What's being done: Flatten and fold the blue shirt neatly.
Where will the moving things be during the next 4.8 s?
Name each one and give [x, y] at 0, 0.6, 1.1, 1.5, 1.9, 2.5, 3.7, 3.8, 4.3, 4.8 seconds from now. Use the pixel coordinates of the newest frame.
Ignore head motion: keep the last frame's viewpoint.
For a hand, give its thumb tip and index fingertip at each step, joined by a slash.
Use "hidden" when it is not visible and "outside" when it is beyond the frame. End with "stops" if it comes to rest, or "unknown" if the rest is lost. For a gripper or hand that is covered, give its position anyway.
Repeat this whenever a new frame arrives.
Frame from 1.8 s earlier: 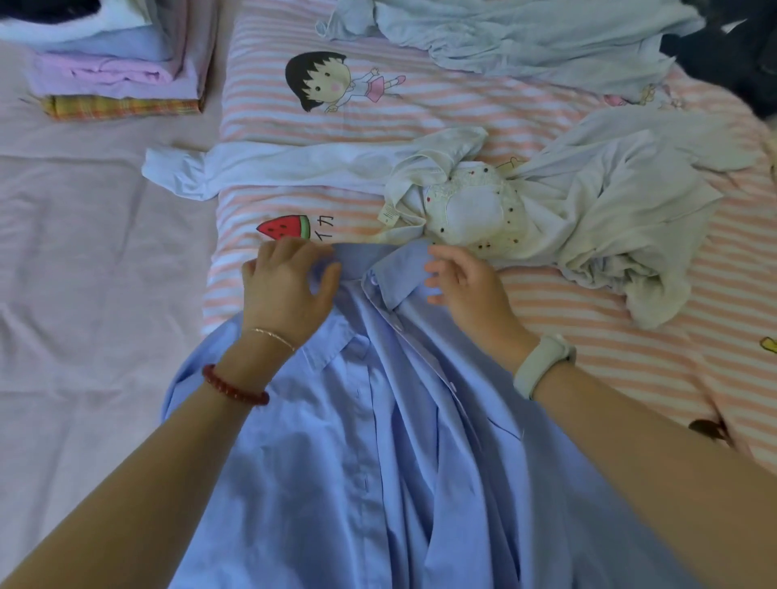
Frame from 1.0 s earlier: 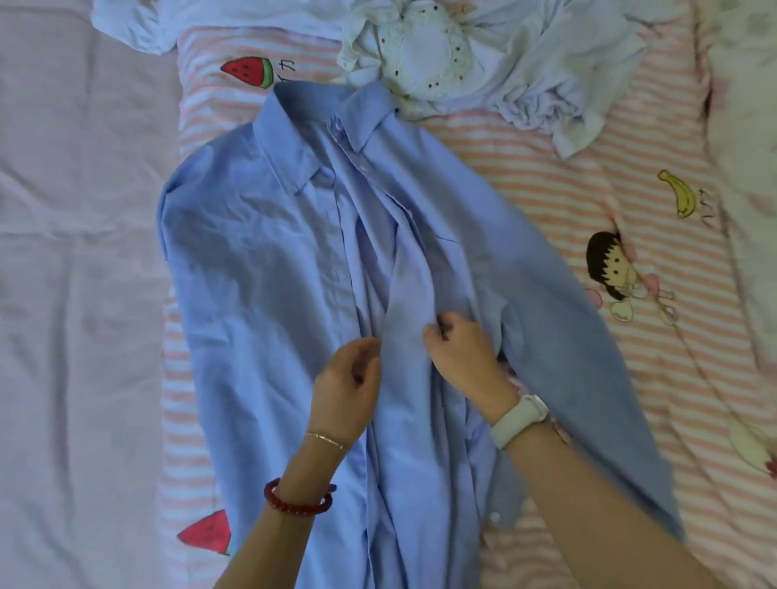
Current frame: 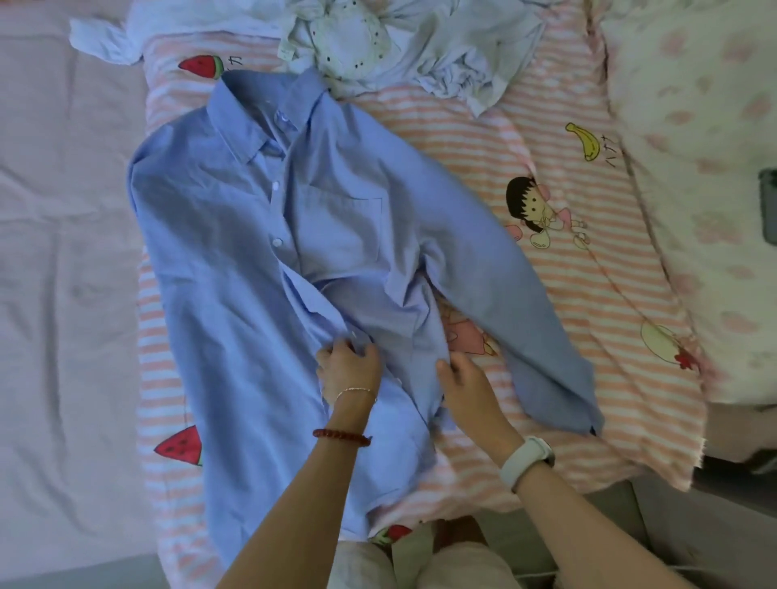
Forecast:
blue button-up shirt: [301, 289] [343, 310] [354, 322] [346, 331] [344, 329] [334, 345] [345, 337] [343, 339] [335, 332] [337, 312]
left hand: [366, 340]/[362, 353] [394, 406]/[396, 430] [348, 441]/[353, 448] [351, 474]/[352, 485] [331, 521]/[322, 506] [279, 534]/[289, 518] [252, 509]/[242, 545] [225, 530]/[221, 555] [241, 458]/[217, 437] [236, 185]/[242, 177]
right hand: [438, 356]/[449, 377] [465, 377]/[481, 393] [574, 381]/[571, 384] [578, 417]/[576, 396] [408, 530]/[384, 503] [412, 452]/[417, 474] [369, 480]/[353, 449] [375, 488]/[360, 460] [343, 373]/[330, 361] [313, 153]/[301, 150]

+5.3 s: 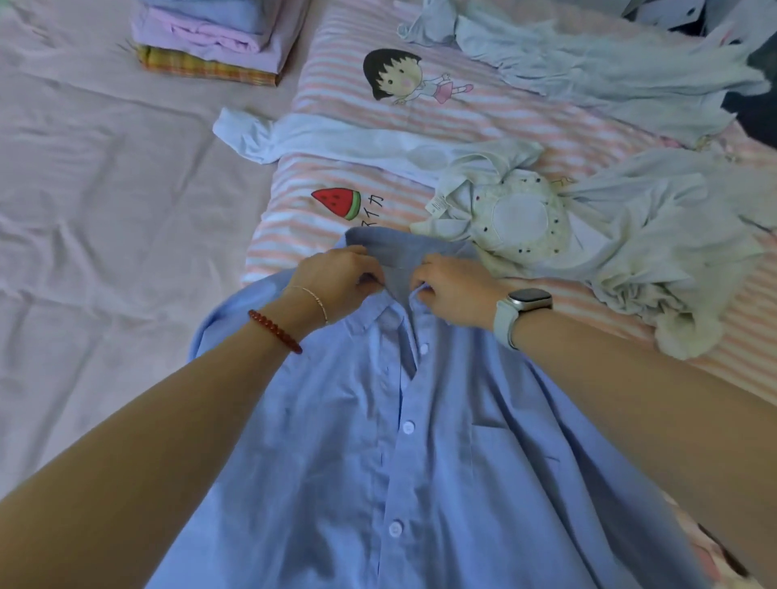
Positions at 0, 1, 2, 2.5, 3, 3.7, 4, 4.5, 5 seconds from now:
blue button-up shirt: [407, 504] [409, 544] [405, 568] [405, 568] [407, 583] outside outside outside [522, 517]
left hand: [375, 273]/[380, 275] [376, 386]/[376, 371] [408, 324]/[396, 335] [377, 441]/[379, 439] outside outside outside [759, 564]/[741, 485] [731, 421]/[700, 396]
right hand: [421, 284]/[414, 285] [400, 436]/[402, 423] [400, 513]/[404, 499] outside/[400, 579] outside outside outside outside outside

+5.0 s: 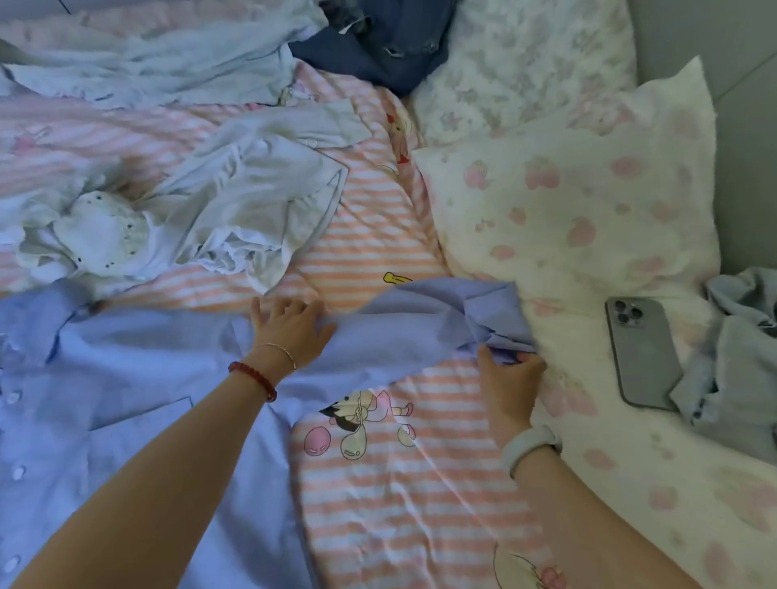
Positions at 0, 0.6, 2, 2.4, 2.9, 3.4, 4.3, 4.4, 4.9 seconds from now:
blue button-up shirt: [109, 498] [159, 398] outside outside outside outside [126, 572] [131, 573] outside
left hand: [326, 319]/[320, 307] [370, 250]/[374, 252] outside outside outside outside [170, 312]/[183, 324] [165, 310]/[182, 325] [139, 309]/[148, 308]
right hand: [482, 344]/[488, 347] [585, 252]/[599, 257] outside outside outside [101, 524]/[117, 491] [295, 418]/[294, 419] [300, 423]/[301, 418] [201, 487]/[224, 441]

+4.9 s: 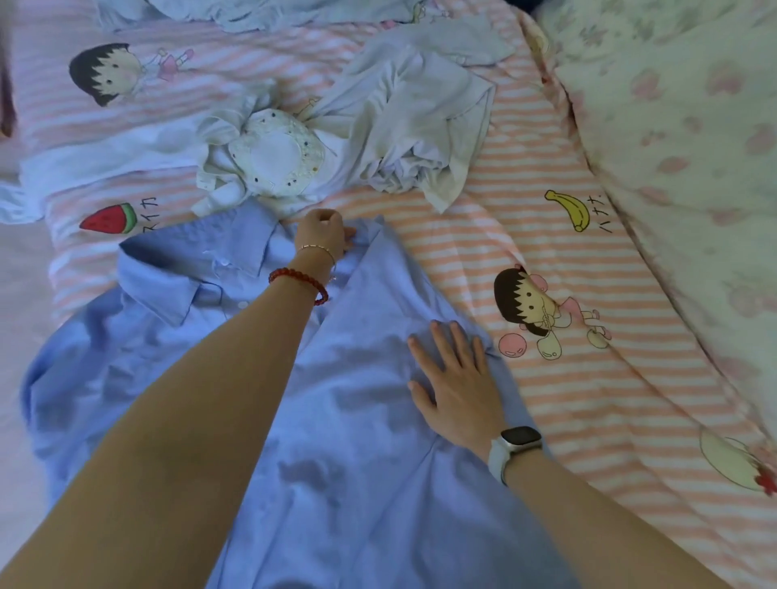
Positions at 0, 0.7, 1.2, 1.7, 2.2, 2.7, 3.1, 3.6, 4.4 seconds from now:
blue button-up shirt: [334, 468] [328, 509] [303, 525] [289, 528] [311, 504] [303, 511] [295, 514] [334, 484] [237, 588]
left hand: [333, 220]/[342, 219] [58, 549]/[76, 528] [98, 484]/[82, 491] outside [31, 570]/[40, 567] outside outside outside outside
right hand: [415, 381]/[417, 346] outside/[127, 538] [151, 523]/[166, 475] [131, 531]/[165, 474] [103, 580]/[131, 519] outside/[123, 510] [98, 584]/[113, 517] outside/[86, 587] outside

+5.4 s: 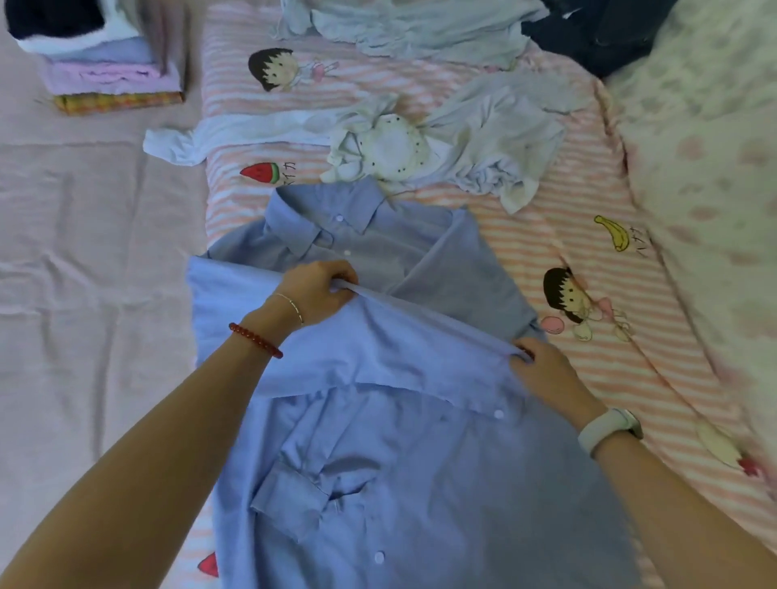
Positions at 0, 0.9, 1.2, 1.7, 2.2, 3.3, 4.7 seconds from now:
blue button-up shirt: [401, 419] [395, 386] [376, 368] [368, 337] [363, 331] [403, 430] [420, 474]
left hand: [350, 285]/[350, 282] [343, 326]/[332, 299] [274, 249]/[258, 225] [306, 214]/[298, 223] [317, 214]/[306, 204] [293, 364]/[285, 360] [266, 352]/[261, 336]
right hand: [515, 358]/[525, 365] [481, 317]/[477, 309] [419, 235]/[421, 211] [372, 207]/[368, 196] [349, 205]/[346, 187] [433, 322]/[442, 322] [479, 309]/[465, 285]

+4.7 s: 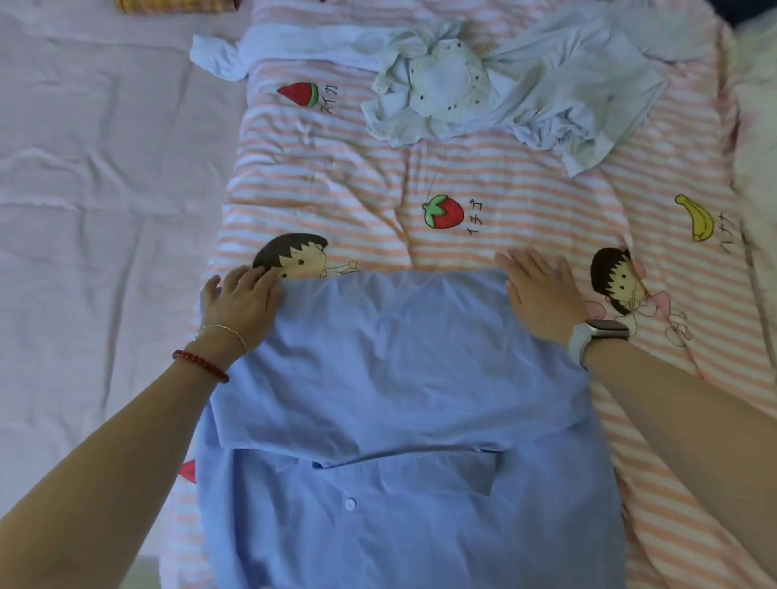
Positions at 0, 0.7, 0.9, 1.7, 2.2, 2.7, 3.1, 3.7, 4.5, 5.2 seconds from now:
blue button-up shirt: [407, 437] [410, 411] [412, 346] [403, 351] [410, 352] [394, 346] [393, 347] [393, 342] [399, 347] [382, 349]
left hand: [273, 282]/[272, 267] [253, 270]/[236, 276] [233, 173]/[220, 176] [227, 451]/[237, 435] [239, 282]/[215, 261] [184, 268]/[190, 275] [189, 261]/[197, 284] [200, 260]/[171, 289] [305, 319]/[284, 284] [471, 368]/[456, 329]
right hand: [509, 280]/[499, 251] [587, 241]/[577, 247] [634, 167]/[620, 175] [588, 428]/[591, 417] [439, 329]/[437, 294] [427, 324]/[429, 288] [379, 301]/[388, 271] [382, 296]/[386, 264] [521, 284]/[526, 254] [569, 332]/[568, 329]

